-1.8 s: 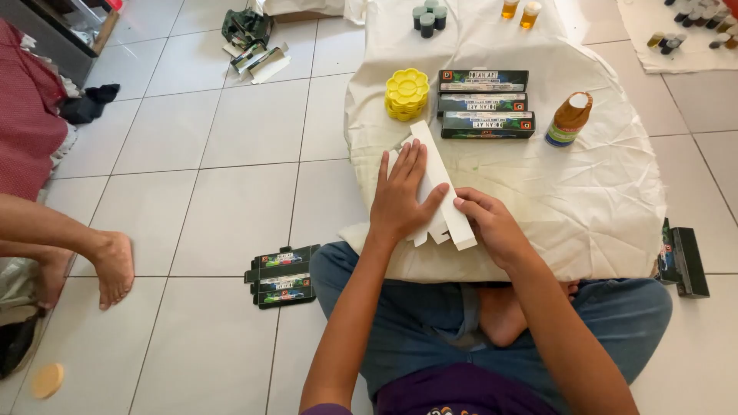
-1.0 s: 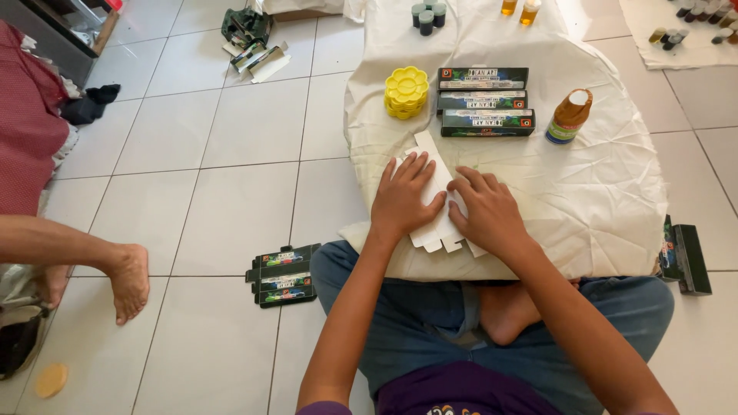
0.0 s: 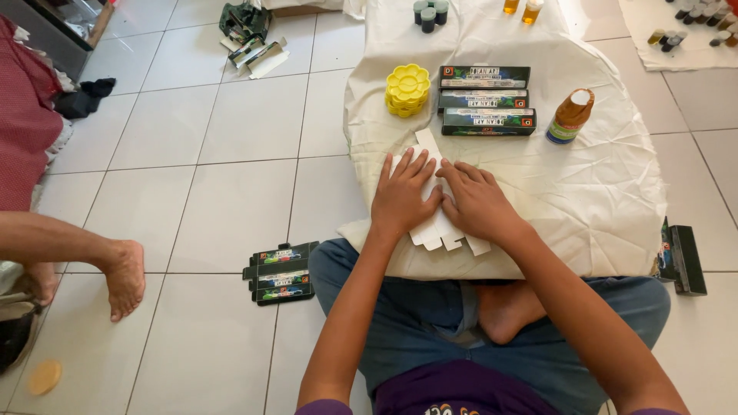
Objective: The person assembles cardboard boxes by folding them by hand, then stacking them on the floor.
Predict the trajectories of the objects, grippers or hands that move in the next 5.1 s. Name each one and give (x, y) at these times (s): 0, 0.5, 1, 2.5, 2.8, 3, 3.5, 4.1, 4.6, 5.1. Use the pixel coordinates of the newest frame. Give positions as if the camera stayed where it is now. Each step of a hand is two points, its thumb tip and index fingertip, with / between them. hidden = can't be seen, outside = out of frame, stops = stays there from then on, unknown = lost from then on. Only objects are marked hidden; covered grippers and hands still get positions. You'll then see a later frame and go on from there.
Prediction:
flat cardboard box blank, white inside and dark printed outside: (441, 194) (436, 186) (433, 185) (432, 183) (428, 175) (431, 181) (431, 182) (432, 181) (432, 178) (437, 173)
right hand: (447, 199)/(442, 175) (441, 190)/(437, 171) (444, 199)/(436, 168) (447, 234)/(452, 196) (449, 238)/(455, 199) (452, 237)/(458, 198) (460, 237)/(465, 207) (452, 195)/(464, 183) (452, 192)/(459, 181) (452, 187)/(457, 178)

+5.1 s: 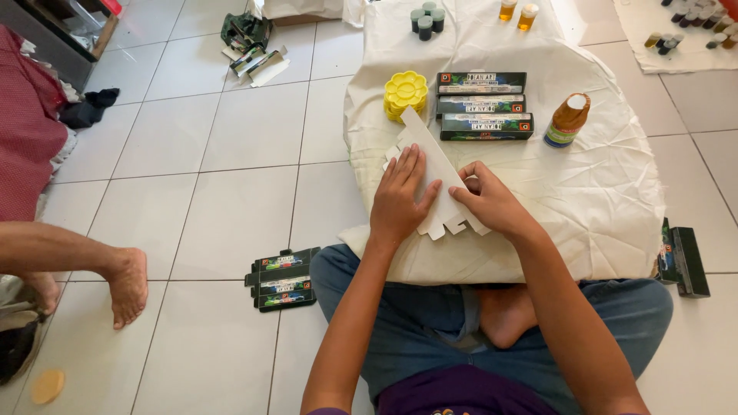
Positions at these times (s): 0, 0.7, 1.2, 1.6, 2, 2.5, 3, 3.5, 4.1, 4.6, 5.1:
flat cardboard box blank, white inside and dark printed outside: (437, 178) (456, 183) (443, 189) (437, 189) (435, 190) (433, 191) (439, 195) (438, 192) stops
left hand: (439, 182)/(425, 153) (430, 185)/(421, 162) (430, 188)/(422, 163) (431, 189)/(422, 165) (425, 186)/(424, 169) (411, 171)/(403, 145) (427, 186)/(425, 160) (426, 183)/(423, 159) (431, 184)/(421, 157) (435, 185)/(424, 155) (436, 187)/(425, 156)
right hand: (451, 192)/(457, 183) (476, 196)/(484, 168) (465, 206)/(473, 170) (448, 223)/(450, 192) (445, 228)/(442, 205) (434, 237)/(435, 215) (429, 187)/(430, 174) (432, 185)/(432, 171) (435, 199)/(434, 177) (441, 206)/(440, 180) (439, 218)/(444, 187)

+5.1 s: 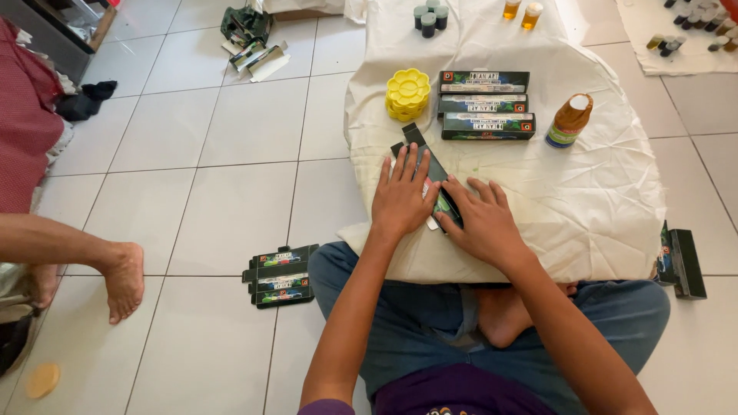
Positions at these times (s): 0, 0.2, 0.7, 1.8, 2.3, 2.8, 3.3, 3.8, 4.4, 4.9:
flat cardboard box blank, white inside and dark printed outside: (435, 186) (436, 185) (435, 186) (434, 180) (435, 175) (447, 160) (454, 158) (455, 175) (443, 199) (435, 198)
left hand: (437, 184)/(426, 152) (438, 184)/(426, 153) (439, 182)/(426, 152) (436, 172)/(418, 137) (423, 167)/(409, 136) (440, 181)/(422, 180) (458, 197)/(437, 215) (454, 204)/(446, 232) (439, 219)/(433, 242) (430, 187)/(420, 177)
right hand: (440, 215)/(445, 184) (440, 218)/(446, 188) (449, 236)/(454, 199) (435, 229)/(456, 185) (459, 206)/(460, 189) (475, 188)/(477, 190) (463, 211)/(465, 201) (470, 204)/(474, 186) (458, 212)/(468, 181) (451, 211)/(445, 196)

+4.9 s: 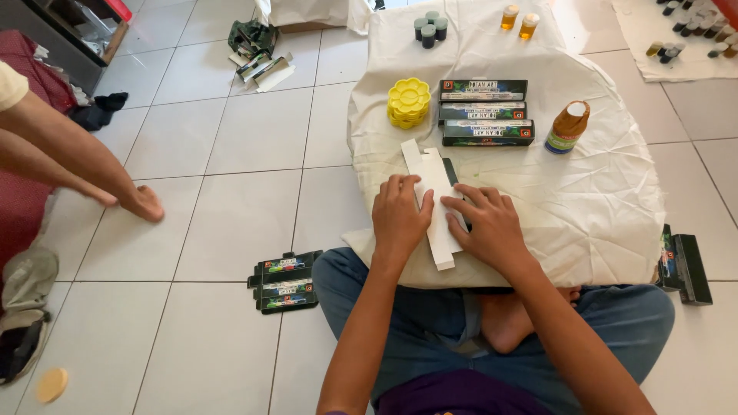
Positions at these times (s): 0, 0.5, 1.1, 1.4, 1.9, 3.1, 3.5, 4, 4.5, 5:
left hand: (429, 192)/(419, 182) (431, 192)/(421, 167) (436, 200)/(424, 173) (439, 206)/(424, 179) (446, 221)/(429, 193) (458, 281)/(432, 233) (456, 265)/(427, 220) (449, 243)/(426, 208) (447, 250)/(430, 216) (462, 259)/(438, 215)
right hand: (450, 216)/(444, 201) (448, 213)/(443, 198) (447, 212)/(442, 195) (445, 211)/(443, 196) (448, 211)/(442, 195) (449, 211)/(445, 195) (445, 206)/(448, 181) (462, 195)/(458, 172) (447, 205)/(466, 168) (446, 207)/(453, 180)

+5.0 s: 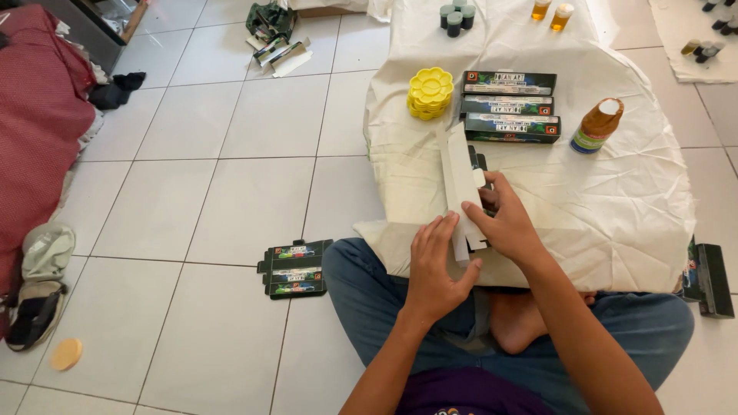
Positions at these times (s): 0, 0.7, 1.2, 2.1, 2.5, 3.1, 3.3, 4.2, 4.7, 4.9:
flat cardboard box blank, white inside and dark printed outside: (465, 190) (478, 179) (468, 200) stops
left hand: (480, 259)/(458, 213) (457, 232)/(467, 206) (469, 238)/(483, 220) (423, 223)/(418, 190) (424, 205)/(423, 178) (429, 191)/(424, 174) (430, 190)/(427, 170) (449, 185)/(439, 161) (457, 196)/(438, 172) (466, 202)/(439, 179)
right hand: (465, 205)/(473, 177) (503, 199)/(509, 178) (508, 194)/(523, 164) (472, 212)/(459, 201) (473, 212)/(458, 200) (473, 212)/(458, 202) (472, 212)/(457, 201) (462, 219)/(459, 195) stops

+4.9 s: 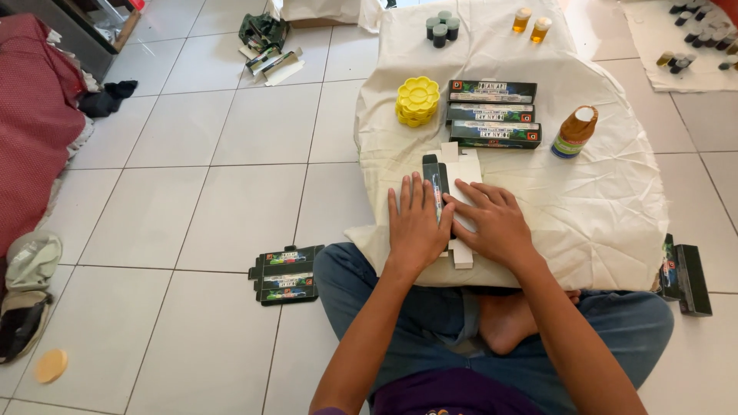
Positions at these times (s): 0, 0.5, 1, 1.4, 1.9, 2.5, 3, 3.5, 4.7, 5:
left hand: (451, 205)/(426, 184) (467, 234)/(430, 203) (470, 258)/(433, 220) (470, 276)/(434, 233) (462, 239)/(426, 199) (461, 216)/(428, 190) (465, 251)/(429, 215) (459, 260)/(437, 222) (427, 229)/(410, 196) (441, 221)/(427, 194)

